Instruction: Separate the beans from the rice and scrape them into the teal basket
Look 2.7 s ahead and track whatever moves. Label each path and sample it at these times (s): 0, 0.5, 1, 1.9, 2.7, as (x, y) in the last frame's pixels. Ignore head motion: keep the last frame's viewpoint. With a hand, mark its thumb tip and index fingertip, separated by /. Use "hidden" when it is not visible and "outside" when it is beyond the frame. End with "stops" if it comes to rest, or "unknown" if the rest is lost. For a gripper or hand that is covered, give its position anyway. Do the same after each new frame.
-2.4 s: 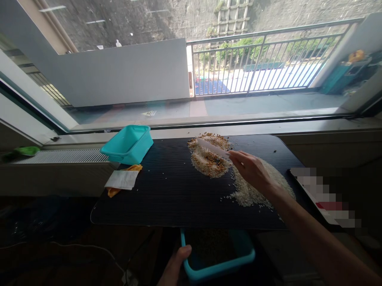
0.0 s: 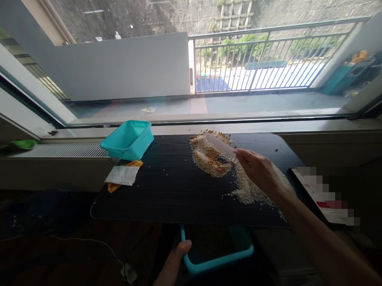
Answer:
white slotted plastic scraper: (220, 146) (206, 154) (201, 158) (195, 165) (211, 170)
right hand: (238, 155)/(232, 156) (224, 167)/(219, 169) (217, 173)/(215, 176) (210, 181)/(207, 183) (224, 182)/(218, 175)

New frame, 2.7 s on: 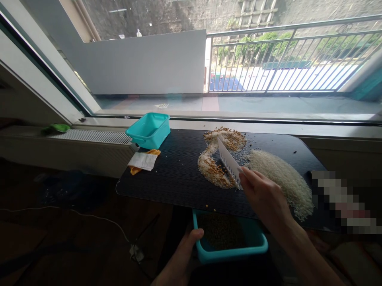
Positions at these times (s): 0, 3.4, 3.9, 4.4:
white slotted plastic scraper: (229, 162) hidden (246, 201) hidden
teal basket containing beans: hidden (238, 242) (229, 238) (229, 239)

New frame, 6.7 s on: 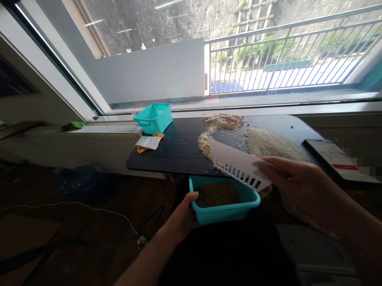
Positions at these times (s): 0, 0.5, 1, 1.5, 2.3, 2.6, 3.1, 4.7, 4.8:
white slotted plastic scraper: hidden hidden (244, 154) (248, 158) (249, 161) (252, 165) (248, 162) (244, 157) (244, 160)
teal basket containing beans: (223, 199) (219, 197) (214, 196) (223, 199) (228, 201) stops
left hand: (197, 192)/(205, 194) (193, 190)/(203, 194) (190, 191)/(197, 192) (198, 192)/(206, 195) (201, 193)/(209, 196) stops

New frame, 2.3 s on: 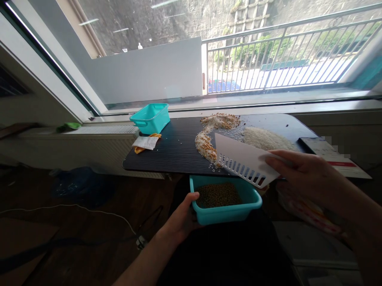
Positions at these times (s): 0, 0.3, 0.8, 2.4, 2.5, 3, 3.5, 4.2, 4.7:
white slotted plastic scraper: (244, 160) (246, 164) (242, 161) (239, 156) (239, 159) (237, 162) (239, 170) (251, 163) (264, 152)
right hand: (263, 159)/(260, 164) (267, 161)/(262, 167) (263, 158)/(260, 165) (263, 157)/(257, 157) (264, 159)/(256, 158) (266, 162)/(254, 160) (270, 169)/(259, 169) (270, 161)/(265, 164) (283, 155)/(279, 157)

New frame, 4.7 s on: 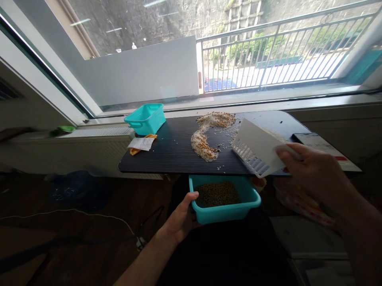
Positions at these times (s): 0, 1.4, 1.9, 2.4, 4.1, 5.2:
white slotted plastic scraper: (258, 149) (239, 165) (236, 165) (234, 165) (257, 138) hidden
right hand: (276, 152)/(273, 153) (263, 161)/(263, 174) unknown

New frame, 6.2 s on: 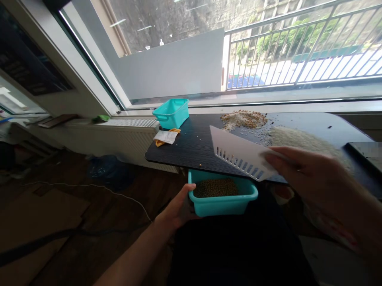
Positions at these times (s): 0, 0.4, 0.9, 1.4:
white slotted plastic scraper: (240, 153) (214, 165) (270, 153) (265, 154)
teal basket containing beans: (221, 192) (204, 190) (246, 203) (246, 203)
left hand: (194, 184)/(204, 189) (181, 186)/(189, 190) (217, 191)/(224, 198) (217, 190)/(225, 196)
right hand: (266, 157)/(261, 161) (240, 168)/(232, 168) (298, 156)/(287, 157) (300, 161)/(290, 160)

